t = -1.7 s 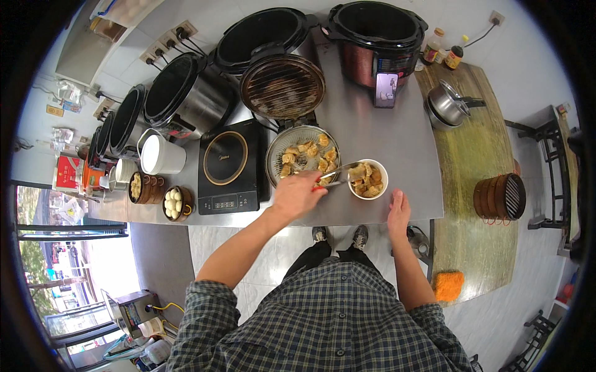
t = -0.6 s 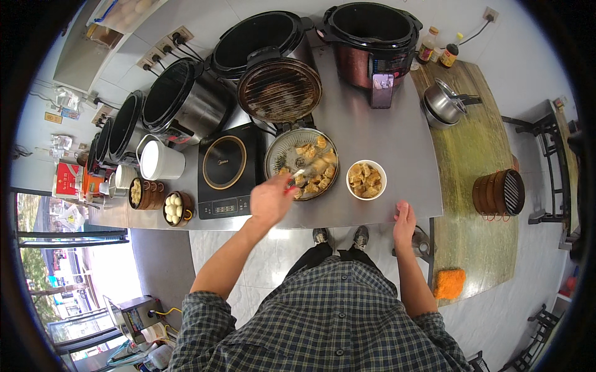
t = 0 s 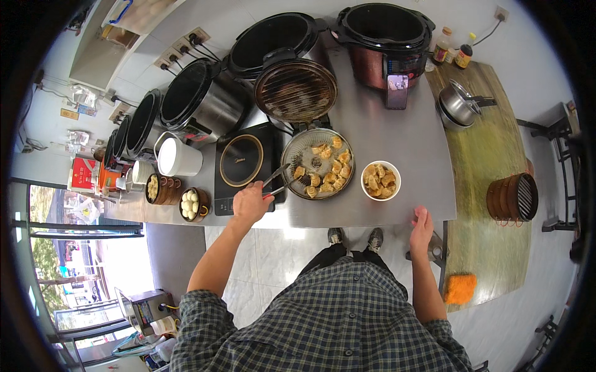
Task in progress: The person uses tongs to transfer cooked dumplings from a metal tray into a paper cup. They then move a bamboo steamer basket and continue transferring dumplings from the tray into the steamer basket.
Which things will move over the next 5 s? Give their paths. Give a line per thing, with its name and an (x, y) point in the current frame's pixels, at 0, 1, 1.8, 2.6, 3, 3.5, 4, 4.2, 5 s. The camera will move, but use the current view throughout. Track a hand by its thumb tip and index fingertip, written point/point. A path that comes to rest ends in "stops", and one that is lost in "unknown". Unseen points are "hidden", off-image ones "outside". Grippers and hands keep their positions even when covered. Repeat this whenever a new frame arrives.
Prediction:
red-handled metal tongs: (277, 181) (300, 160) (355, 182) (311, 158) (351, 192) (313, 180) (319, 174) (322, 171) (323, 166)
fried dumpling: (326, 152) (326, 152) (371, 178) hidden hidden hidden hidden hidden hidden
left hand: (273, 197)/(263, 186) (293, 171)/(288, 157) (341, 195)/(336, 179) (307, 169)/(301, 159) (336, 206)/(335, 184) (309, 187)/(304, 191) (318, 181)/(313, 186) (318, 180)/(314, 184) (322, 182)/(309, 167)
right hand: (425, 209)/(419, 206) (428, 216)/(422, 213) (424, 215)/(420, 212) (432, 222)/(426, 219) (430, 218)/(425, 214) (428, 216)/(423, 212) (430, 220)/(425, 216) stops

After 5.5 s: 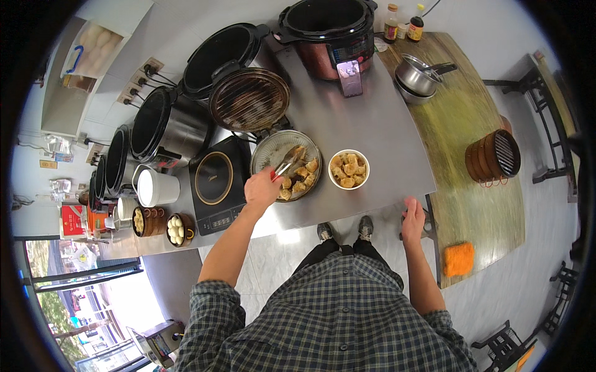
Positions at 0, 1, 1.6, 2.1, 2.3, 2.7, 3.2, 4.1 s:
red-handled metal tongs: (283, 166) (298, 178) (288, 178) (277, 178) (274, 174) (321, 178) (318, 188) (284, 192)
left hand: (283, 178)/(273, 173) (294, 193)/(282, 178) (283, 189)/(275, 177) (275, 191)/(267, 181) (271, 189)/(263, 180) (314, 193)/(306, 178) (308, 204)/(301, 186) (281, 205)/(272, 198)
right hand: (413, 200)/(407, 197) (403, 196)/(396, 194) (403, 198)/(398, 195) (404, 201)/(399, 198) (403, 200)/(398, 199) (369, 185)/(371, 181) (357, 184)/(367, 172) (365, 186)/(371, 177)

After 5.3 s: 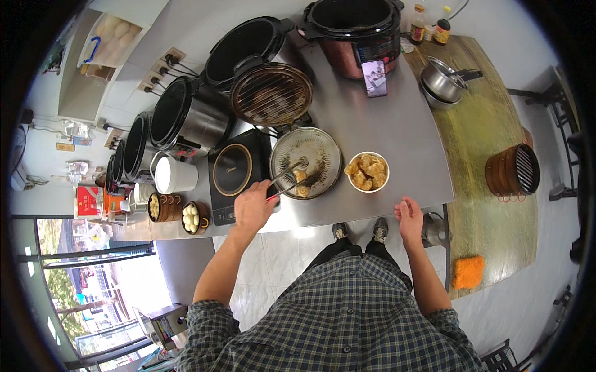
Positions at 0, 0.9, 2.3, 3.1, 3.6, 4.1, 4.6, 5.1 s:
red-handled metal tongs: (284, 182) (328, 185) (342, 205) (286, 206) (283, 188) (336, 174) (285, 180) (289, 178)
fried dumpling: (303, 191) (303, 191) (303, 191) (303, 191) (304, 184) (352, 179) hidden hidden
left hand: (278, 199)/(269, 184) (319, 199)/(310, 185) (336, 226)/(324, 220) (284, 223)/(271, 213) (272, 197)/(269, 189) (316, 181)/(322, 168) (280, 194)/(272, 180) (282, 189)/(278, 181)
right hand: (401, 203)/(401, 197) (391, 204)/(390, 199) (379, 184)/(382, 184) (375, 188)/(374, 192) (392, 198)/(390, 201) (392, 192)/(388, 194) (388, 187)/(384, 190) (390, 200)/(387, 203)

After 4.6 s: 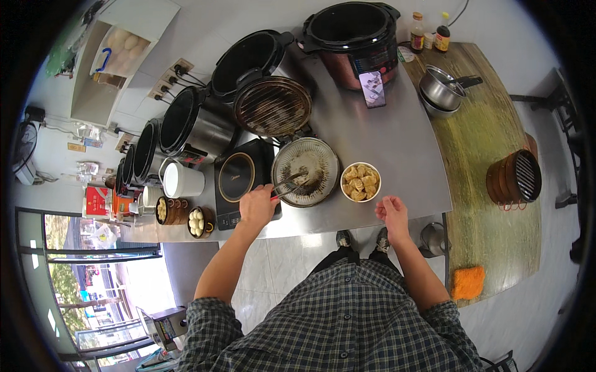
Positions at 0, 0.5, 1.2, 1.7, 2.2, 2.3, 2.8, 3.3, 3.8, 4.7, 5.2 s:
red-handled metal tongs: (285, 188) (290, 187) (288, 188) (285, 172) (289, 180) (287, 180) (291, 162) (291, 160) (290, 160) (281, 151) (241, 286)
left hand: (279, 201)/(272, 188) (283, 197)/(279, 189) (281, 196)/(277, 189) (278, 184)/(277, 175) (278, 189)/(279, 176) (279, 189)/(279, 178) (282, 171)/(280, 163) (281, 168)/(279, 160) (278, 170)/(278, 160) (274, 161)/(273, 154) (238, 293)/(228, 283)
right hand: (385, 197)/(382, 199) (388, 209)/(385, 212) (395, 219)/(392, 221) (400, 221)/(397, 223) (404, 221)/(402, 223) (405, 220)/(403, 222) (411, 222)/(408, 223) (412, 223)/(410, 225) (414, 225)/(411, 227) (414, 227)/(412, 229) (375, 243)/(375, 244)

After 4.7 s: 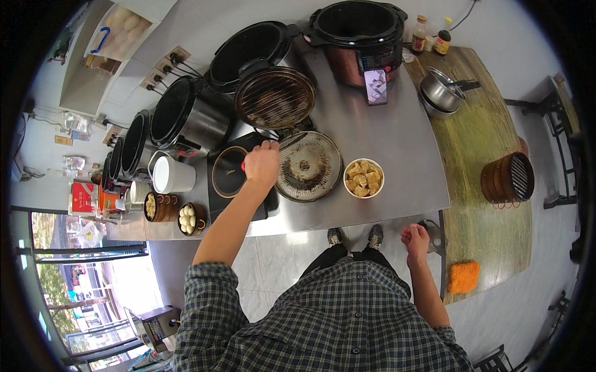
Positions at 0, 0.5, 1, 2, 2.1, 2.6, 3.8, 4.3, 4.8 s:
red-handled metal tongs: (282, 145) (237, 286) (264, 213) (265, 188) (271, 189) (272, 177) (284, 171) (280, 164) (306, 234)
left hand: (275, 155)/(273, 147) (234, 293)/(224, 283) (261, 228)/(254, 220) (255, 193)/(253, 188) (260, 198)/(258, 193) (263, 187)/(260, 181) (273, 181)/(271, 173) (272, 173)/(270, 166) (301, 252)/(294, 230)
right hand: (412, 224)/(409, 225) (374, 239)/(374, 241) (313, 236)/(312, 234) (377, 224)/(374, 223) (378, 224)/(375, 223) (384, 220)/(381, 219) (394, 217)/(391, 217) (391, 219)/(388, 218) (343, 225)/(338, 225)

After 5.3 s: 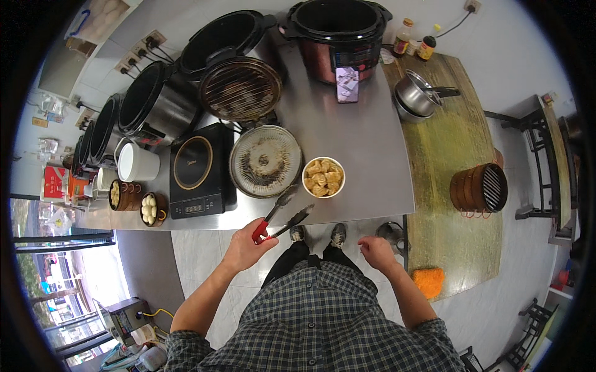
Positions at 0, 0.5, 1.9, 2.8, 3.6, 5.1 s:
red-handled metal tongs: (277, 220) (289, 233) (320, 181) (326, 186) stops
left hand: (276, 241)/(265, 225) (285, 257)/(273, 242) (325, 200)/(304, 184) (308, 232)/(305, 234) (315, 235)/(307, 245) (315, 238)/(307, 248)
right hand: (360, 248)/(360, 245) (344, 190)/(346, 192) (381, 229)/(382, 227) (372, 245)/(371, 238) stops

